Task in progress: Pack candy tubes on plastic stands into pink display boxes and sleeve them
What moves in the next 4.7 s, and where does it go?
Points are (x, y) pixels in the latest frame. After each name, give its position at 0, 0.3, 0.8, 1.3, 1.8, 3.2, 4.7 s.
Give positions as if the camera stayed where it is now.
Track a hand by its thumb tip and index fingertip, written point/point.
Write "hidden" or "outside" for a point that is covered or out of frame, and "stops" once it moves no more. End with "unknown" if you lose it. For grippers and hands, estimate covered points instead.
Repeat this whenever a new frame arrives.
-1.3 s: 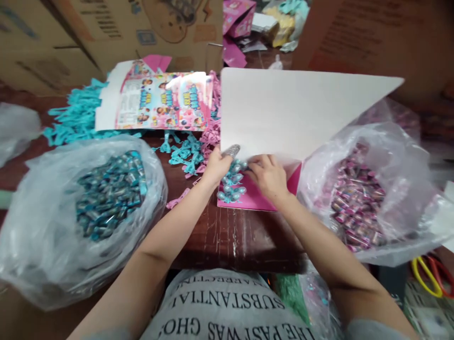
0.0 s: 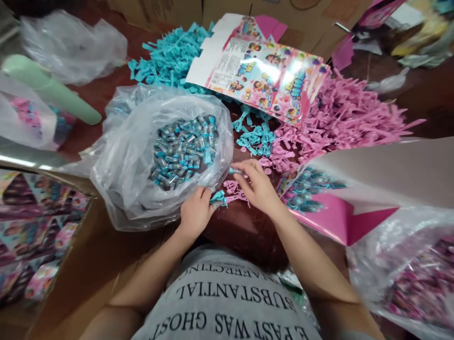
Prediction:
bunch of teal plastic stands: (218, 197) (225, 202) (224, 209) (183, 203) (203, 205) (335, 190) hidden
blue candy tube: (233, 171) (240, 197) (229, 209) (218, 202) (206, 194) hidden hidden
blue candy tube: hidden hidden hidden (190, 150) (217, 207) (352, 194) hidden
left hand: (212, 201)/(211, 195) (220, 205)/(223, 203) (217, 212)/(227, 209) (193, 208)/(191, 201) (211, 212)/(209, 204) (336, 184)/(342, 179) (328, 173)/(325, 170)
right hand: (233, 174)/(226, 166) (240, 203)/(234, 194) (232, 211)/(229, 208) (194, 157)/(189, 152) (219, 211)/(210, 207) (349, 198)/(353, 195) (377, 202)/(387, 186)

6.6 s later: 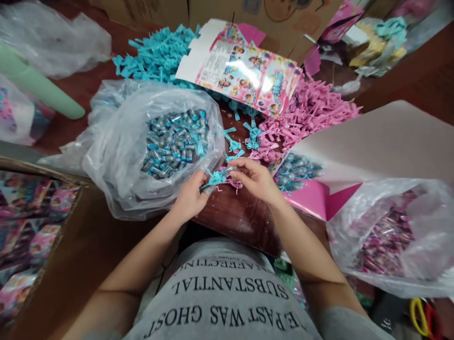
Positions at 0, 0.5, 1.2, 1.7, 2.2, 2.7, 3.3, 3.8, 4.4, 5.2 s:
bunch of teal plastic stands: (216, 178) (209, 187) (171, 175) (203, 177) (245, 188) (337, 185) (310, 174) (309, 173) hidden hidden
blue candy tube: (228, 171) (217, 185) (213, 174) (209, 167) (257, 184) (318, 170) (316, 167) (317, 173) hidden hidden
blue candy tube: hidden hidden (186, 141) (218, 179) (265, 195) (386, 205) (314, 178) hidden hidden hidden
bunch of teal plastic stands: hidden hidden hidden hidden hidden hidden hidden hidden (244, 140) (172, 167)
left hand: (209, 186)/(210, 185) (205, 191)/(210, 195) (182, 183)/(176, 180) (214, 186)/(211, 184) (253, 195)/(255, 190) (323, 189)/(320, 173) (305, 168)/(312, 169) (310, 168)/(306, 174) (238, 137)/(244, 134) (170, 172)/(173, 176)
right hand: (231, 172)/(227, 164) (222, 190)/(214, 184) (184, 153)/(184, 144) (227, 183)/(218, 176) (275, 199)/(265, 192) (353, 200)/(347, 188) (308, 181)/(309, 181) (324, 180)/(319, 176) (265, 177)/(265, 163) (191, 162)/(186, 157)

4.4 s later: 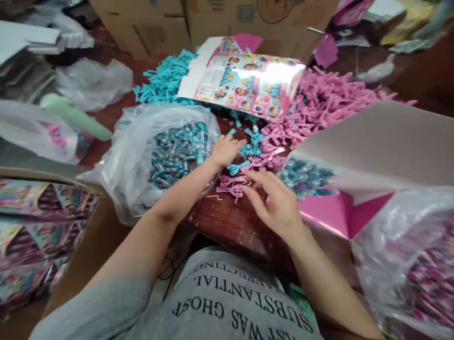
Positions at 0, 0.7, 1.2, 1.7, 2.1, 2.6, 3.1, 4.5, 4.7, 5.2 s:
bunch of teal plastic stands: (243, 148) (171, 179) (183, 181) (166, 174) (192, 184) (227, 201) (254, 223) (302, 190) hidden hidden
blue candy tube: hidden (184, 171) (189, 177) (169, 163) (195, 172) (238, 190) (269, 218) hidden hidden hidden
blue candy tube: hidden hidden hidden (201, 149) (203, 183) (242, 206) (271, 235) (308, 195) (318, 195) (315, 193)
left hand: (235, 146)/(243, 141) (168, 183)/(173, 186) (173, 187)/(184, 182) (171, 180)/(169, 182) (197, 190)/(198, 187) (235, 207)/(233, 203) (263, 229)/(259, 224) (289, 192)/(298, 191) (262, 142)/(259, 134) (261, 129)/(253, 124)
right hand: (246, 188)/(243, 175) (188, 173)/(184, 169) (185, 177)/(186, 177) (201, 155)/(200, 151) (204, 188)/(203, 178) (246, 215)/(247, 205) (277, 246)/(276, 236) (314, 203)/(319, 199) (321, 199)/(321, 189) (328, 201)/(320, 194)

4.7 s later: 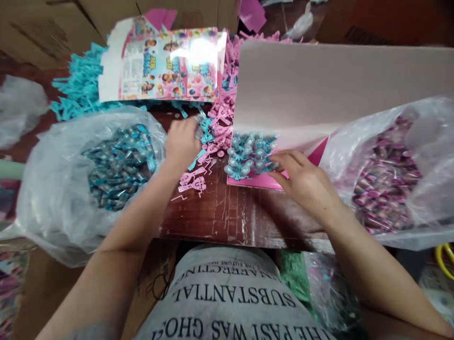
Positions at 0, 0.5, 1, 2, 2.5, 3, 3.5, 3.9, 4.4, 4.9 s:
bunch of teal plastic stands: hidden hidden hidden (255, 186) (241, 201) (260, 198) (250, 167) (247, 163) hidden hidden
blue candy tube: hidden hidden hidden (264, 175) (257, 195) (289, 197) (259, 154) hidden hidden hidden
blue candy tube: hidden hidden hidden (276, 196) (263, 206) (291, 201) (260, 165) (255, 162) (252, 164) hidden
left hand: (201, 130)/(197, 122) (194, 117)/(187, 114) (243, 167)/(252, 160) (251, 199)/(253, 182) (248, 208)/(248, 202) (260, 213)/(252, 187) (217, 152)/(236, 134) (221, 151)/(238, 133) (212, 146)/(228, 133) (221, 149)/(237, 135)
right hand: (265, 169)/(265, 158) (272, 168)/(266, 163) (263, 173)/(261, 159) (279, 205)/(267, 185) (264, 217)/(261, 201) (275, 207)/(270, 192) (264, 173)/(267, 166) (259, 167)/(261, 167) (259, 169)/(260, 164) (258, 153)/(265, 133)

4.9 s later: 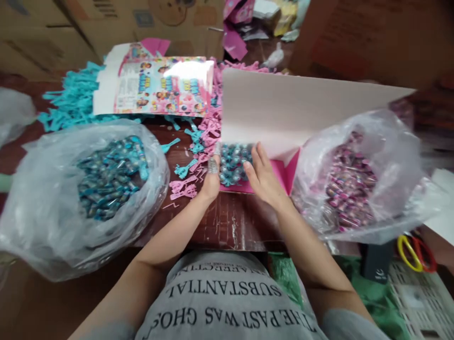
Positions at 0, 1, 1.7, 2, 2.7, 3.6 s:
bunch of teal plastic stands: hidden (92, 186) (98, 215) (96, 215) (119, 215) (108, 217)
blue candy tube: hidden hidden (130, 160) (130, 167) (118, 212) (109, 203)
left hand: (214, 159)/(228, 147) (115, 179)/(113, 171) (92, 222)/(94, 213) (94, 221)/(99, 219) (114, 221)/(125, 223) (116, 220)/(125, 216)
right hand: (246, 162)/(252, 146) (131, 170)/(128, 172) (134, 166)/(130, 165) (127, 171)/(128, 167) (119, 213)/(113, 212) (129, 200)/(127, 191)

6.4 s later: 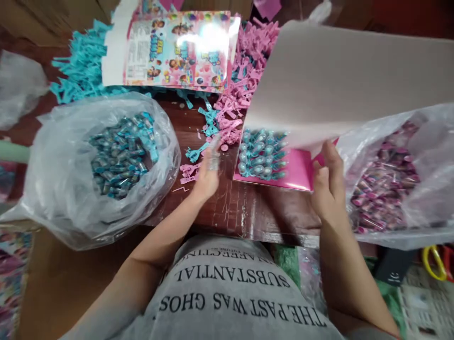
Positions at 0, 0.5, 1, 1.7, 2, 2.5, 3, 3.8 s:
bunch of pink plastic stands: (189, 172) (195, 170) (203, 170) (233, 186) (268, 212) (287, 211) (288, 210) (294, 202)
pink candy tube: hidden hidden (364, 187) (327, 208) (288, 215) (298, 214) (299, 213) (305, 195)
right hand: (312, 172)/(325, 143) (355, 180)/(363, 169) (356, 186)/(367, 174) (322, 209)/(320, 204) (285, 217)/(281, 207) (313, 223)/(294, 213) (330, 216)/(321, 199) (335, 219)/(333, 205)

